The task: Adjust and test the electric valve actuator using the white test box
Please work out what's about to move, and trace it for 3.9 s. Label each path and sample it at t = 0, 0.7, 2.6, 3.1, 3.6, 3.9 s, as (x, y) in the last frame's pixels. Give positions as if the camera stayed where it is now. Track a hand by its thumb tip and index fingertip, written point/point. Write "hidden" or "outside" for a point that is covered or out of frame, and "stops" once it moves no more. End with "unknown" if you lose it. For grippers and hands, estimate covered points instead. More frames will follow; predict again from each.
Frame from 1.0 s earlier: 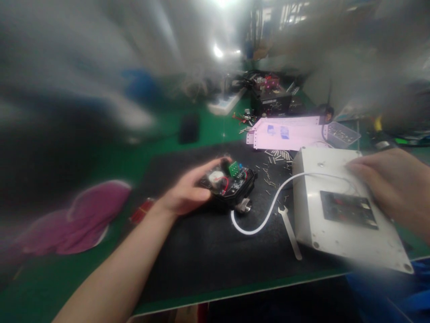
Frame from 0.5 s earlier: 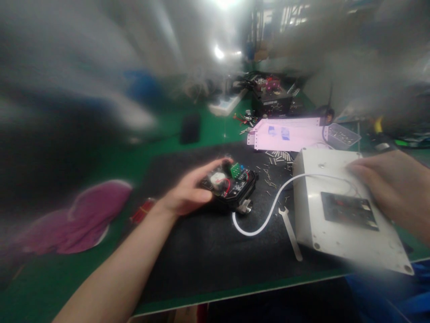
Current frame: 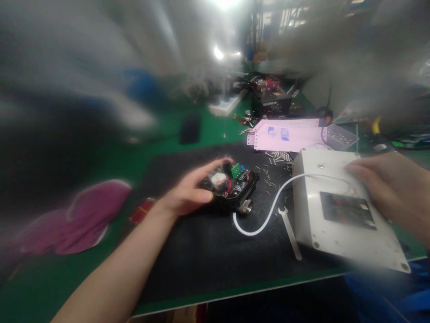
black electric valve actuator with white cable: (230, 186) (232, 192) (235, 210) stops
left hand: (211, 197)/(230, 162) (210, 204)/(232, 163) (214, 245)/(233, 182) stops
right hand: (355, 173)/(355, 172) (354, 174)/(361, 181) unknown

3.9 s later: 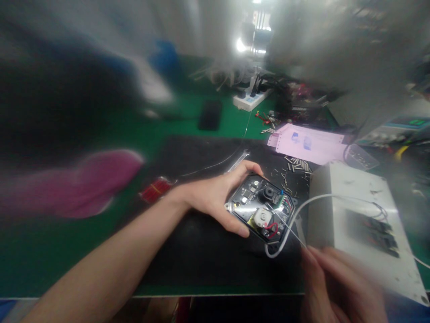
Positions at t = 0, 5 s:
right hand: (298, 265)/(299, 259) (326, 284)/(312, 248)

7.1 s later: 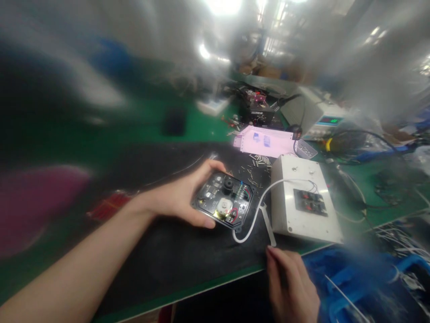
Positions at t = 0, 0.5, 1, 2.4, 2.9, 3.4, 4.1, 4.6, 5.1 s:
black electric valve actuator with white cable: (224, 199) (223, 188) (226, 192) (227, 218) (227, 218) (227, 217) (230, 211) (233, 177) (230, 181)
thin metal hex key: (266, 244) (256, 230) stops
left hand: (207, 230)/(224, 175) (213, 215)/(222, 164) (221, 222)/(223, 169) (197, 251)/(231, 191) (197, 250)/(231, 190) (198, 251)/(232, 189) (204, 240)/(231, 183) (228, 189)/(226, 163) (226, 199)/(228, 165)
right hand: (270, 257)/(269, 246) (328, 190)/(327, 182) unknown

